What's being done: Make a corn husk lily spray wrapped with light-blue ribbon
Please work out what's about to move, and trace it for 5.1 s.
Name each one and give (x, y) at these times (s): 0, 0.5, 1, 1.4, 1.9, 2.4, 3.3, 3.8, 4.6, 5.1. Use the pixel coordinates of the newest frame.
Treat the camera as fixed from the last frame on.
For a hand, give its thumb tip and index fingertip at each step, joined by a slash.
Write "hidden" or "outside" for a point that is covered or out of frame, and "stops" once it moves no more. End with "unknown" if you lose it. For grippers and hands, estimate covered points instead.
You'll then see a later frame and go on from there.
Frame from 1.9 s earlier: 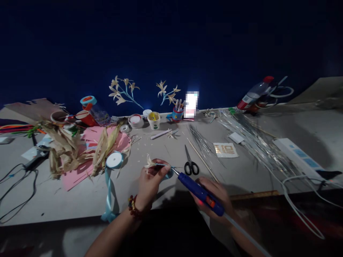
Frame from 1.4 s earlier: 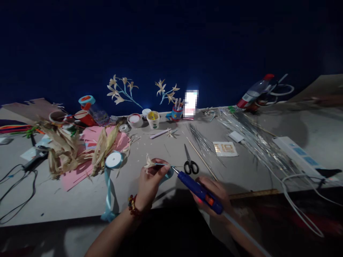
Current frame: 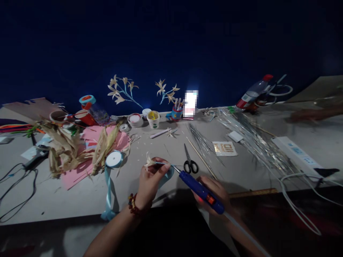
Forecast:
blue hot glue gun: (202, 193) (202, 192) (204, 192) (203, 190) (239, 166) stops
corn husk lily on wire stem: (151, 163) (150, 162) (150, 162) (150, 161) (149, 159) (151, 160) (150, 161) (152, 168) (149, 178) (149, 177)
light-blue ribbon strip: (167, 176) (167, 176) (167, 176) (166, 178) (166, 177) (166, 178) (162, 190) (163, 188) (161, 193) (161, 194)
left hand: (168, 164)/(167, 165) (168, 163)/(167, 165) (168, 163)/(167, 165) (167, 163)/(167, 165) (166, 162)/(165, 163) (168, 161)/(167, 163) (168, 164)/(167, 166) (170, 171)/(169, 174) (168, 180)/(172, 181) (168, 179)/(174, 181)
right hand: (195, 192)/(197, 190) (195, 191)/(198, 189) (196, 191)/(198, 189) (196, 189)/(197, 185) (245, 175)/(239, 163) (245, 166)/(238, 155) (179, 176)/(172, 177) (178, 168)/(181, 169) (171, 173)/(176, 173) (171, 171)/(175, 174)

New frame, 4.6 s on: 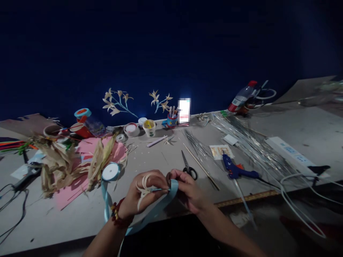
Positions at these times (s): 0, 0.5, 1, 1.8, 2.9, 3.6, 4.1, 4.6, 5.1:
corn husk lily on wire stem: (146, 191) (146, 190) (144, 188) (143, 172) (144, 170) (145, 170) (142, 179) (145, 187) (145, 189)
light-blue ribbon strip: (159, 206) (159, 208) (158, 209) (153, 199) (128, 195) (124, 201) (123, 205) (124, 207) (124, 209)
left hand: (165, 192)/(170, 193) (166, 191)/(171, 193) (166, 191)/(169, 192) (161, 178)/(162, 178) (162, 174)/(162, 174) (163, 174)/(162, 176) (163, 180)/(163, 181) (164, 185)/(167, 186) (165, 186)/(167, 187)
right hand: (168, 183)/(173, 183) (168, 182)/(173, 184) (169, 179)/(169, 182) (172, 191)/(167, 175) (168, 179)/(167, 179) (172, 188)/(170, 178) (174, 192)/(168, 192) (178, 188)/(174, 188) (178, 186)/(176, 185)

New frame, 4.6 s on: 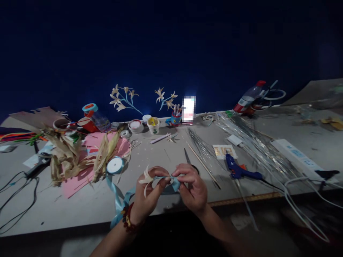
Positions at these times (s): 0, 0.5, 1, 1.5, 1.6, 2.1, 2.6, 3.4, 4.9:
black-handled scissors: (188, 158) (188, 158) (188, 158) (188, 158) (188, 158) (190, 165) (193, 167) (184, 193) (178, 181)
corn husk lily on wire stem: (149, 179) (149, 181) (149, 179) (147, 179) (147, 178) (142, 191) (144, 176) (144, 166) (149, 167)
left hand: (167, 178)/(170, 179) (168, 179)/(170, 181) (167, 178)/(169, 179) (167, 179)/(169, 178) (167, 179)/(168, 179) (162, 182)/(167, 183) (161, 175)/(161, 175) (158, 165)/(159, 165) (167, 168)/(167, 168)
right hand: (180, 182)/(177, 181) (181, 179)/(179, 179) (179, 180)/(179, 180) (179, 181)/(178, 181) (178, 179)/(178, 179) (192, 179)/(191, 174) (195, 171)/(198, 173) (183, 200)/(184, 197) (174, 194)/(179, 191)

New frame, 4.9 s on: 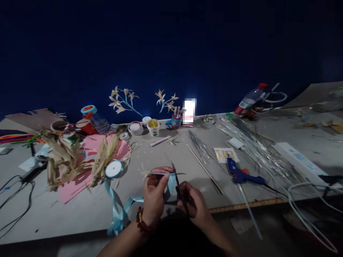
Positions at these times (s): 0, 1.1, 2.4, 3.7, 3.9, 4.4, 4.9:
black-handled scissors: (180, 189) (185, 171) (188, 188) (190, 216) stops
corn husk lily on wire stem: (150, 173) (162, 169) (154, 166) (171, 180) stops
light-blue ribbon strip: (130, 203) (137, 193) (131, 189) (135, 193) stops
left hand: (168, 174)/(168, 173) (178, 182)/(177, 181) (168, 175)/(166, 180) (177, 198)/(174, 196) (177, 199)/(174, 196) (178, 199)/(175, 198) (178, 201)/(177, 201)
right hand: (175, 201)/(181, 198) (177, 188)/(183, 177) (185, 197)/(191, 195) (189, 216)/(190, 233) (186, 218)/(190, 232) (185, 224)/(191, 228) (186, 223)/(189, 227)

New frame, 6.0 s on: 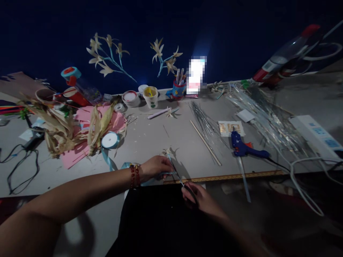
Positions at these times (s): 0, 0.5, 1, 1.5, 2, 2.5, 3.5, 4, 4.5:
black-handled scissors: (183, 184) (184, 186) (183, 187) (183, 186) (182, 186) (180, 186) (195, 169) (183, 155) (176, 139)
corn husk lily on wire stem: (168, 154) (168, 154) (168, 154) (167, 156) (166, 155) (165, 157) (160, 152) (160, 152) (150, 151)
light-blue ribbon strip: (127, 166) (128, 166) (128, 165) (127, 167) (127, 165) (127, 167) (122, 165) (114, 162) (107, 185)
left hand: (174, 171)/(172, 170) (174, 172)/(170, 173) (173, 173)/(169, 173) (174, 175)/(170, 174) (174, 174)/(170, 174) (174, 177)/(170, 177) (162, 161)/(160, 165) (148, 164)/(150, 166) (130, 147)/(133, 148)
right hand: (181, 187)/(186, 194) (181, 188)/(184, 191) (180, 191)/(183, 194) (180, 192)/(183, 194) (178, 191)/(184, 194) (176, 192)/(182, 195) (190, 174)/(197, 176) (190, 159)/(193, 159) (163, 161)/(164, 158)

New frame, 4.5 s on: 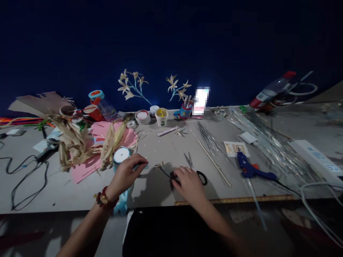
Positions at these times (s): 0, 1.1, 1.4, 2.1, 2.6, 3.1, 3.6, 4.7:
corn husk lily on wire stem: (162, 168) (179, 153) (175, 151) (170, 151) (174, 153) (190, 131) (174, 141) (182, 131)
light-blue ribbon strip: (122, 202) (122, 181) stops
short thin wire piece: (175, 148) (175, 148) (175, 148) (175, 148) (175, 148) (175, 148) hidden (148, 168)
left hand: (147, 164)/(149, 164) (183, 161)/(182, 162) (180, 157)/(177, 158) (179, 158)/(176, 158) (177, 159)/(175, 161) (150, 162)/(150, 163) (174, 152)/(173, 145) (141, 162)/(146, 166)
right hand: (174, 179)/(175, 176) (186, 168)/(186, 169) (186, 171)/(185, 165) (187, 169)/(186, 175) (185, 167)/(186, 170) (200, 142)/(198, 143) (183, 149)/(181, 149) (188, 140)/(187, 139)

